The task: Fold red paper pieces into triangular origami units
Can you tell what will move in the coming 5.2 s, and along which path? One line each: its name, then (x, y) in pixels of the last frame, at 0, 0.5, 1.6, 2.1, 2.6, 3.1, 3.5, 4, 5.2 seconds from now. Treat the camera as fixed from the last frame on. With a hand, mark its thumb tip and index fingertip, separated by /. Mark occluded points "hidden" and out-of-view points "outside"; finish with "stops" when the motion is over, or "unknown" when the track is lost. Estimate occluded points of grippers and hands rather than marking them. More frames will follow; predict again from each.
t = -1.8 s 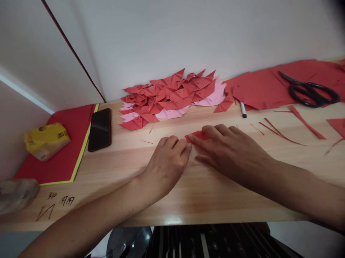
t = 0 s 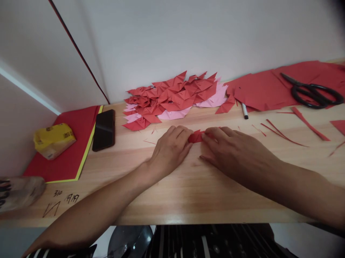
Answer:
folded red paper piece: (196, 136) (198, 136) (196, 137) (196, 142) (199, 137) (201, 140) (201, 143) (202, 141) (197, 142)
left hand: (192, 143)/(194, 136) (191, 144)/(195, 134) (187, 143)/(187, 144) (185, 142)/(188, 142) (184, 143)/(195, 134) (185, 145)/(197, 137) (193, 151)/(197, 144) (191, 153)/(199, 143) (188, 158)/(200, 148)
right hand: (203, 153)/(207, 144) (206, 152)/(192, 139) (204, 136)/(212, 136) (205, 147)/(203, 139) (209, 135)/(201, 131) (210, 136)/(203, 139) (211, 138)/(203, 143) (210, 138)/(205, 139) (209, 143)/(206, 147)

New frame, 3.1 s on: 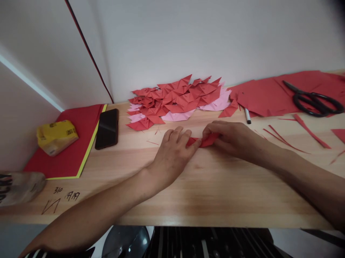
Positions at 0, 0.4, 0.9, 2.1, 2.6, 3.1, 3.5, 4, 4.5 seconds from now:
folded red paper piece: (204, 143) (205, 146) (205, 143) (200, 144) (199, 141) (199, 140) stops
left hand: (188, 146)/(200, 139) (196, 153)/(200, 146) (194, 155)/(202, 145) (190, 160)/(203, 150) (193, 159)/(204, 146) stops
right hand: (214, 138)/(206, 141) (214, 140)/(206, 145) (213, 141)/(208, 142) (213, 145)/(209, 149) (210, 145)/(211, 151) (210, 146)/(214, 151) (205, 145)/(215, 147) (206, 142)/(216, 147) (206, 140)/(216, 145)

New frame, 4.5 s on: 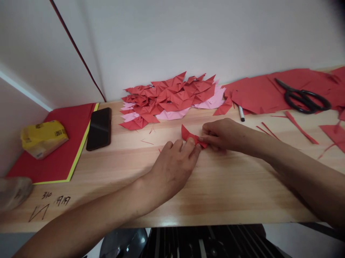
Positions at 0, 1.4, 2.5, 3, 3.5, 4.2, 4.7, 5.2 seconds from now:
left hand: (189, 157)/(199, 146) (189, 157)/(195, 140) (188, 157)/(194, 142) (187, 156)/(195, 141) (188, 156)/(195, 140) (189, 158)/(198, 144) (193, 158)/(200, 146) (190, 159)/(201, 147)
right hand: (200, 138)/(210, 144) (202, 131)/(205, 131) (208, 157)/(200, 148) (203, 160)/(201, 145) (205, 155)/(202, 140) (205, 154)/(203, 141) (207, 154)/(202, 141) (207, 137)/(200, 132)

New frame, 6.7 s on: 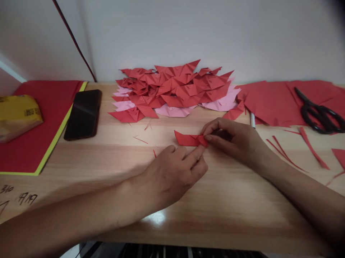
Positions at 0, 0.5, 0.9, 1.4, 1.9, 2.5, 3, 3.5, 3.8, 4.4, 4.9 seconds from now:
folded red paper piece: (192, 140) (191, 142) (190, 143) (189, 142) (190, 141) (190, 139) (188, 141) (187, 141) (186, 140) (183, 139) (183, 139)
left hand: (189, 168)/(201, 162) (192, 169)/(203, 161) (192, 169)/(202, 162) (191, 170)/(201, 163) (189, 170)/(202, 161) (191, 170)/(203, 158) (192, 170)/(203, 158) (193, 171)/(204, 157) (191, 165)/(197, 155) (183, 156)/(191, 145) (187, 159)/(198, 145)
right hand: (206, 136)/(207, 136) (205, 135)/(204, 138) (204, 135)/(201, 138) (200, 135)/(201, 140) (204, 134)/(204, 138) (201, 134)/(202, 138) (199, 134)/(200, 139) (198, 135)/(198, 137) stops

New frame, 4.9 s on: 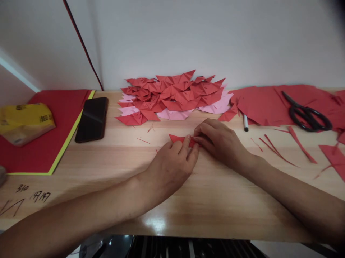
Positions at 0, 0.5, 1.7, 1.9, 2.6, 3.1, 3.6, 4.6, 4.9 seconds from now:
right hand: (195, 136)/(197, 139) (203, 139)/(201, 139) (201, 137)/(201, 138) (201, 134)/(200, 135) (209, 149)/(203, 151) (209, 150)/(202, 151) (207, 150)/(202, 150) (212, 157)/(202, 156) (210, 157)/(199, 152)

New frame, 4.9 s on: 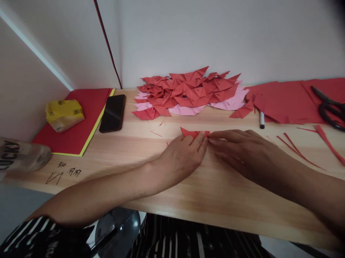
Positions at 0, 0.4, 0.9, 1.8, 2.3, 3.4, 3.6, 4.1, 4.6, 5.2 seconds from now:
left hand: (194, 149)/(207, 138) (195, 150)/(207, 138) (193, 150)/(207, 138) (190, 150)/(202, 138) (192, 149)/(202, 138) (191, 150)/(201, 141) (192, 150)/(202, 139) (192, 150)/(201, 139) (193, 150)/(200, 140) (193, 150)/(199, 142)
right hand: (219, 150)/(209, 146) (223, 152)/(210, 147) (217, 154)/(208, 140) (206, 153)/(201, 132) (207, 152)/(206, 131) (209, 156)/(207, 137) (204, 155)/(201, 135) (203, 159)/(202, 137) (203, 157)/(203, 136) (206, 150)/(206, 132)

